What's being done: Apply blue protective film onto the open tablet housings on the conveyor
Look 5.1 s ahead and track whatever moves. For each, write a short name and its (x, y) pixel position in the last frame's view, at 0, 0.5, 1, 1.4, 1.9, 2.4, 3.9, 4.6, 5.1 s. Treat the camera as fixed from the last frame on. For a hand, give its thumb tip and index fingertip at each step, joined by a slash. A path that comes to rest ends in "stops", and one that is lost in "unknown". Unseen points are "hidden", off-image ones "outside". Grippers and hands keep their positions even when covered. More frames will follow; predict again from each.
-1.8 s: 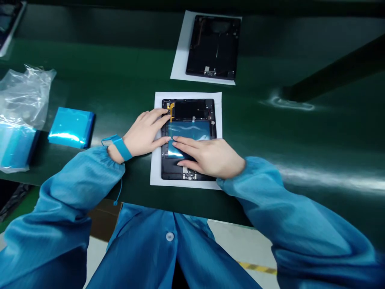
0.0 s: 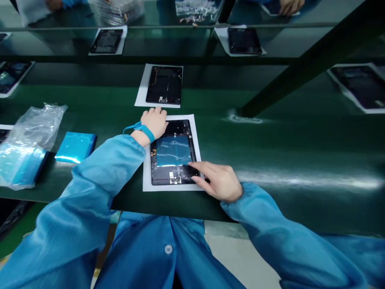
black tablet housing on white sheet: (173, 153) (175, 153) (191, 111) (201, 85) (135, 96) stops
blue protective film: (173, 150) (174, 152) (190, 110) (200, 83) (135, 96) stops
black tablet housing on white sheet: (165, 84) (165, 84) (152, 85) (146, 80) (143, 155) (170, 159) (178, 150) stops
blue protective film: hidden hidden hidden hidden hidden (83, 149) (115, 178) (112, 178) (111, 165)
left hand: (165, 123)/(163, 118) (168, 115)/(165, 119) (134, 97)/(128, 95) (128, 87)/(128, 84) (123, 155)/(121, 159) (92, 154)/(85, 156) (126, 183)/(124, 189) (121, 184)/(117, 191) (121, 179)/(116, 188)
right hand: (192, 175)/(188, 164) (194, 153)/(194, 155) unknown

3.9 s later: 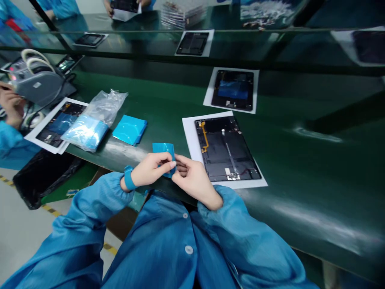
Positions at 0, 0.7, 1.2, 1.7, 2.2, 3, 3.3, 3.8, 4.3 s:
black tablet housing on white sheet: (226, 149) (226, 149) (226, 149) (226, 149) (226, 149) (226, 149) (226, 149) (227, 149) (206, 154)
blue protective film: (164, 157) (159, 156) (159, 145) (153, 143) (133, 132) (180, 153) (201, 172) (219, 159) (231, 149)
pale blue film backing: hidden hidden hidden (185, 144) (130, 189) hidden hidden hidden hidden
left hand: (174, 163)/(169, 169) (169, 163)/(163, 169) (167, 159)/(161, 166) (140, 142)/(134, 149) (124, 131)/(119, 138) (190, 176)/(188, 176) (198, 162)/(198, 162) (198, 151)/(185, 152) (183, 144)/(179, 149)
right hand: (170, 172)/(162, 155) (166, 171)/(158, 155) (169, 165)/(163, 161) (198, 158)/(196, 159) (128, 195)/(131, 202) (193, 164)/(181, 165) (214, 168)/(209, 162) unknown

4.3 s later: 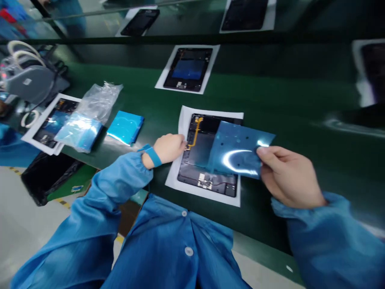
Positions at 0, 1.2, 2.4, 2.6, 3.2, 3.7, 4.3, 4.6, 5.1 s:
black tablet housing on white sheet: (211, 154) (218, 144) stops
blue protective film: (241, 150) (225, 158) (222, 156) (221, 156) (221, 154) (228, 157) (225, 157) stops
left hand: (185, 143)/(180, 148) (190, 161)/(189, 162) (191, 161)/(189, 161) (190, 160)/(189, 160) (194, 169)/(201, 130) (196, 169)/(200, 133) (195, 174)/(201, 136) (195, 172)/(201, 134) (194, 173)/(200, 133)
right hand: (255, 146)/(258, 151) (239, 155)/(245, 155) (236, 153)/(241, 155) (235, 153)/(241, 155) (234, 149)/(239, 150) (249, 155)/(258, 153) (238, 153)/(245, 152) stops

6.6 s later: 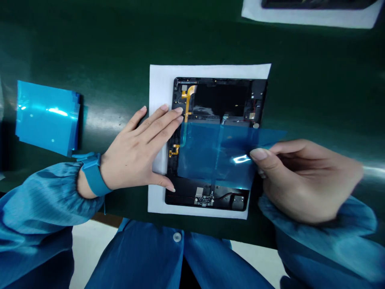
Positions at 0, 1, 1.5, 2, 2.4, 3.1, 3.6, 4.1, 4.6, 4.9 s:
black tablet housing on white sheet: (215, 143) (214, 143) (212, 146) (212, 147) (210, 147) (206, 146) stops
blue protective film: (221, 154) (219, 153) (217, 154) (216, 153) (216, 152) (211, 149) (210, 150) (209, 151) (208, 151) (209, 162)
left hand: (179, 190)/(184, 119) (180, 187)/(184, 118) (179, 188)/(184, 117) (178, 191)/(183, 115) (171, 185)/(185, 131) (183, 157)/(192, 140) (182, 156)/(187, 128) (174, 150)/(179, 124) (184, 167)/(183, 100) (185, 168)/(180, 100)
right hand: (246, 151)/(257, 150) (242, 152)/(253, 150) (241, 150)/(250, 149) (241, 149)/(247, 148) (240, 147)/(245, 148) (237, 146)/(247, 131) (232, 148)/(242, 132) (232, 149)/(241, 131) (228, 139)/(231, 144) (232, 166)/(227, 167)

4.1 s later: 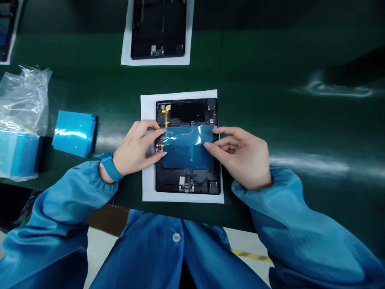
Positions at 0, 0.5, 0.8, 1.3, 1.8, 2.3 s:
left hand: (163, 149)/(165, 130) (172, 162)/(167, 115) (173, 162)/(166, 115) (173, 164)/(166, 115) (172, 168)/(166, 115) (170, 163)/(170, 132)
right hand: (204, 145)/(210, 133) (199, 138)/(203, 142) (200, 153)/(198, 156) (201, 138)/(205, 139) (202, 141)/(204, 137) (202, 141)/(203, 137)

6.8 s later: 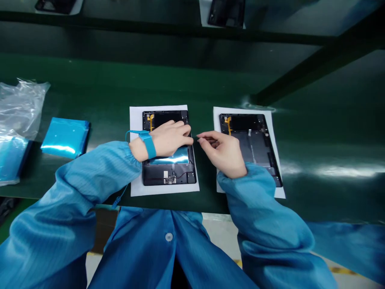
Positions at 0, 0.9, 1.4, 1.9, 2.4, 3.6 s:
left hand: (180, 142)/(186, 145) (187, 143)/(181, 147) (186, 142)/(185, 143) (185, 149)/(186, 146) (148, 152)/(156, 148) (153, 166)/(154, 134)
right hand: (201, 139)/(196, 138) (193, 145)/(192, 141) (192, 145)/(192, 141) (195, 146)/(192, 142) (194, 146)/(193, 141) (175, 165)/(180, 144)

